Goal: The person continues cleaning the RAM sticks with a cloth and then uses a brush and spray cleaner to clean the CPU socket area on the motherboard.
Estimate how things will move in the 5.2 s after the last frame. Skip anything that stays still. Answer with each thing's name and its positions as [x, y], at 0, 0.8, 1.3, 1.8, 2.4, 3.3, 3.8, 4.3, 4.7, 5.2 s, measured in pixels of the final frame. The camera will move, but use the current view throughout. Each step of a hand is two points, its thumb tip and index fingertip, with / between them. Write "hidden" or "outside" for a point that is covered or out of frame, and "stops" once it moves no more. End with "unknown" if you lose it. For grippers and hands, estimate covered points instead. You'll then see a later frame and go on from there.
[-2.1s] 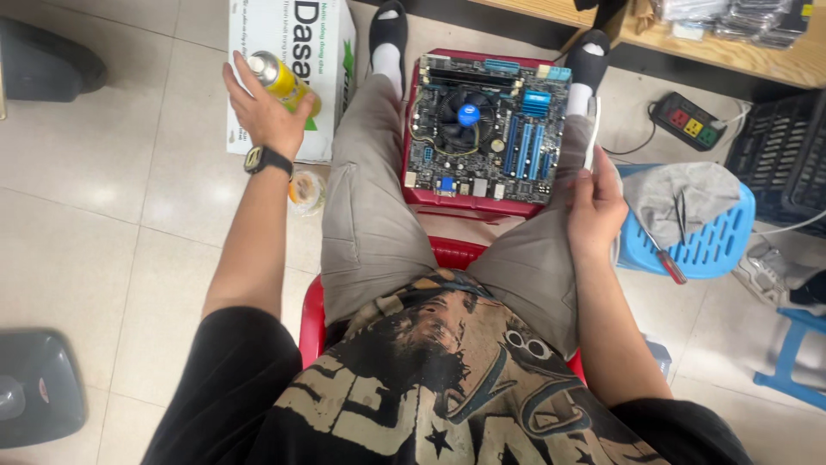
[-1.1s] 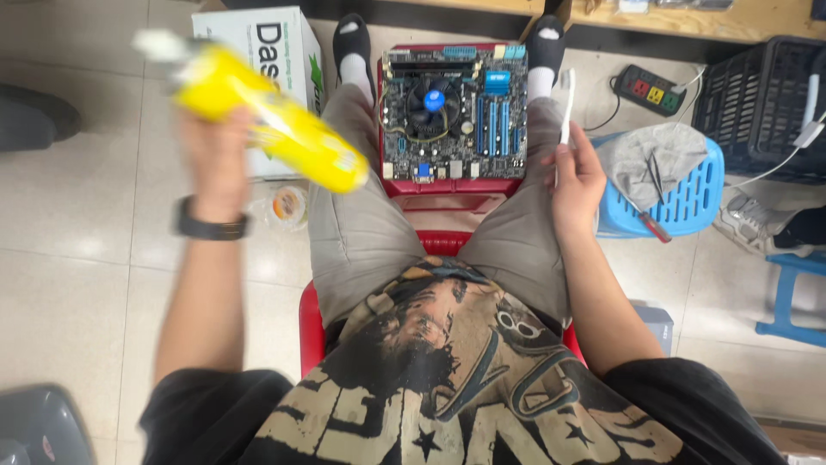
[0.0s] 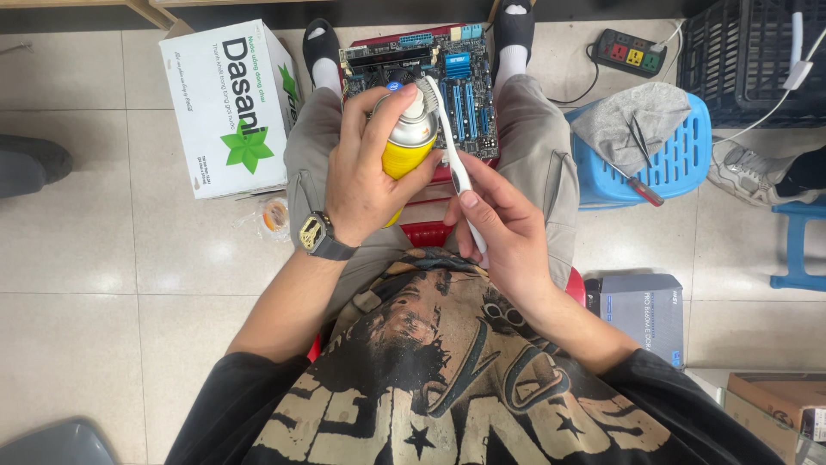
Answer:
yellow spray can: [403, 152] [266, 105] [229, 164] [235, 152] stops
white toothbrush: [454, 160] [510, 67] [547, 61] [517, 65] [509, 69] [527, 101] [520, 102] [515, 85] [504, 84] [524, 78]
left hand: [437, 151]/[408, 93] [290, 87]/[169, 48] [237, 153]/[174, 142] [237, 144]/[182, 135] [375, 121]/[360, 103] [452, 84]/[450, 74] [449, 68]/[442, 67] [430, 68]/[444, 66] stops
right hand: [466, 198]/[460, 155] [510, 110]/[517, 79] [580, 80]/[550, 58] [543, 76]/[525, 64] [540, 73]/[518, 62] [538, 120]/[539, 100] [531, 115]/[532, 100] [521, 83]/[525, 74] [513, 83]/[516, 75] [530, 80]/[532, 74]

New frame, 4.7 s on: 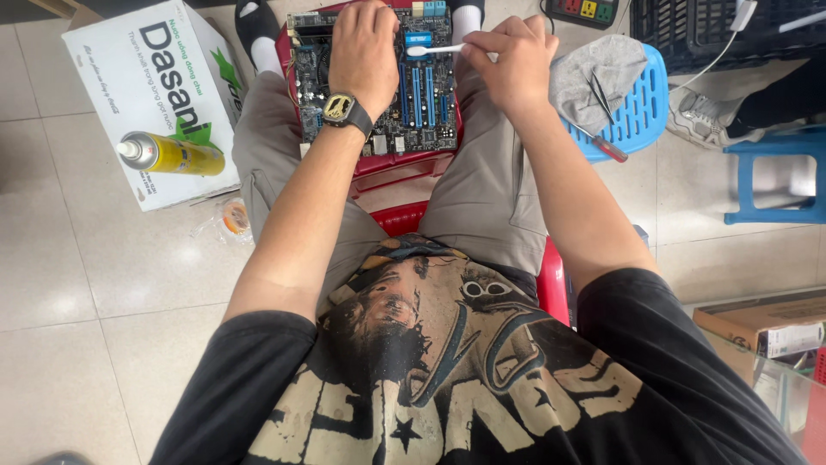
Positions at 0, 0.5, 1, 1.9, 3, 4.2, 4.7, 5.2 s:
white toothbrush: [458, 49] [479, 41] [487, 45] [454, 40] [468, 43] [475, 53] [463, 60] [451, 66]
left hand: [375, 39]/[391, 33] [376, 35]/[391, 31] [376, 40]/[391, 33] [378, 36]/[389, 7] [380, 30]/[392, 8] [384, 35]/[393, 35] [385, 35]/[393, 33] [378, 40]/[387, 30]
right hand: [467, 48]/[470, 38] [485, 43]/[487, 35] [496, 42]/[495, 40] [465, 38]/[467, 30] [479, 38]/[481, 33] [484, 53]/[484, 46] [471, 56]/[471, 54] [460, 64]/[462, 60]

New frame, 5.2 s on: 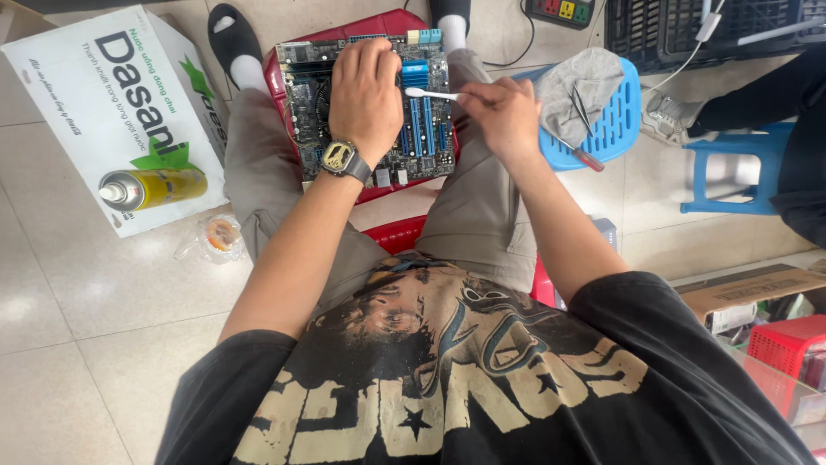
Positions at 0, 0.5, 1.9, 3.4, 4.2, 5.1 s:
white toothbrush: [453, 97] [461, 97] [462, 93] [478, 57] [494, 50] [475, 48]
right hand: [463, 96]/[464, 90] [468, 99]/[481, 97] [467, 93]/[486, 93] [488, 62]/[502, 66] [501, 56]/[519, 58] [484, 50]/[502, 54]

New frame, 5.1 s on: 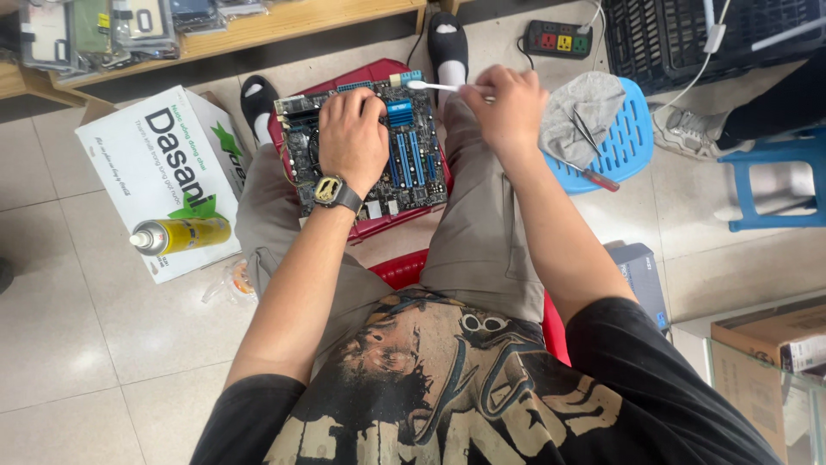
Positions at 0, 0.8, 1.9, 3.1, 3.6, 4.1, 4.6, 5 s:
white toothbrush: [454, 88] [460, 108] [458, 103] [455, 98] [468, 80] [441, 122] [465, 88] [472, 146]
left hand: [374, 123]/[379, 114] [376, 123]/[381, 116] [373, 123]/[378, 115] [373, 124]/[376, 89] [377, 132]/[383, 90] [381, 134]/[394, 87] [381, 131]/[396, 92] [379, 128]/[394, 96]
right hand: [462, 88]/[480, 90] [468, 110]/[482, 114] [469, 104]/[479, 107] [465, 95]/[479, 98] [479, 80]/[493, 77] [448, 110]/[455, 98] [475, 85]/[488, 82] [479, 145]/[490, 143]

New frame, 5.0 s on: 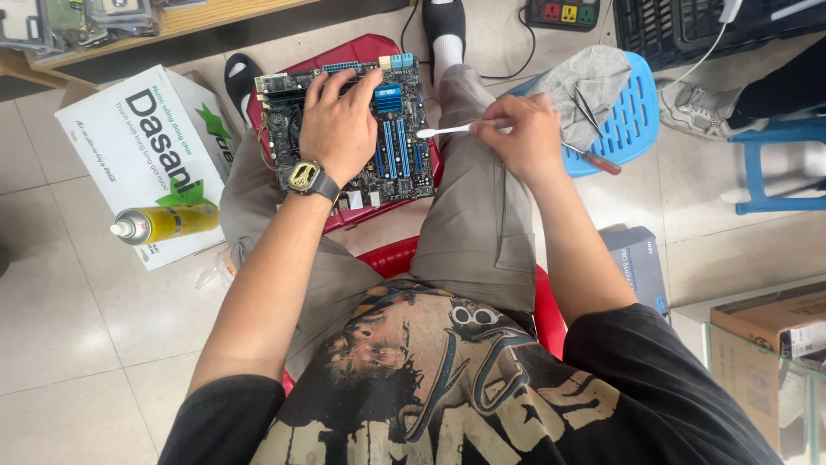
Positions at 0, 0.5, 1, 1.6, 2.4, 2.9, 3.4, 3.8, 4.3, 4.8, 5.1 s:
white toothbrush: [465, 128] [461, 121] [458, 84] [425, 129] [425, 139] [481, 107] [454, 121] [457, 113] [458, 116] [467, 120] [462, 111]
left hand: [366, 109]/[381, 74] [365, 110]/[380, 77] [366, 110]/[380, 76] [371, 127]/[397, 99] [372, 118]/[388, 92] [372, 117]/[388, 92] [371, 115]/[387, 93] [376, 123]/[385, 93] [374, 227]/[280, 199] [407, 228]/[306, 191] [414, 226]/[322, 185]
right hand: [472, 127]/[484, 125] [471, 112]/[486, 110] [467, 78]/[484, 75] [437, 113]/[438, 99] [448, 118]/[450, 115] [494, 100]/[506, 97] [464, 119]/[475, 113] [469, 109]/[480, 103] [471, 112]/[481, 102] [476, 119]/[489, 114] [466, 107]/[477, 94]

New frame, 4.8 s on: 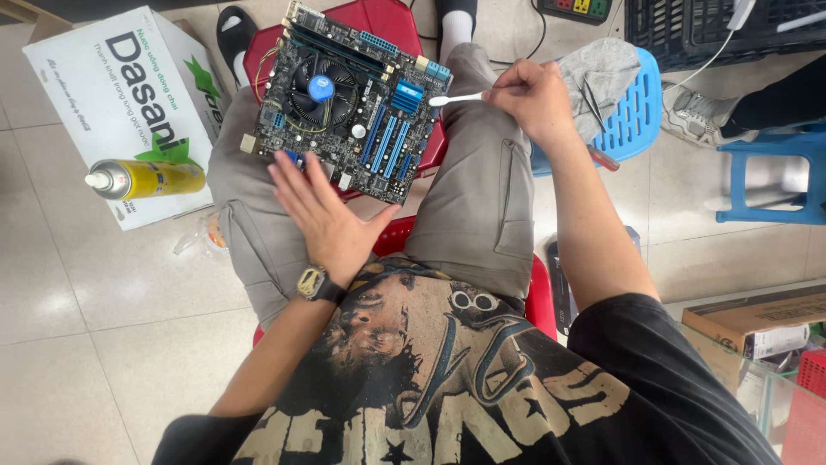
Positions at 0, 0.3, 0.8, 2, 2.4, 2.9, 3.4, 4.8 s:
white toothbrush: [476, 97] [472, 87] [442, 112] [462, 96] [481, 110] [431, 124] [479, 101] [463, 98]
left hand: [406, 204]/[305, 154] [413, 202]/[322, 150] [391, 207]/[304, 146] stops
right hand: [486, 97]/[500, 93] [477, 83]/[490, 70] [455, 102]/[459, 74] [475, 89]/[489, 68] [491, 108]/[510, 103] [449, 110]/[459, 97] [490, 99]/[510, 94] [479, 95]/[491, 86]

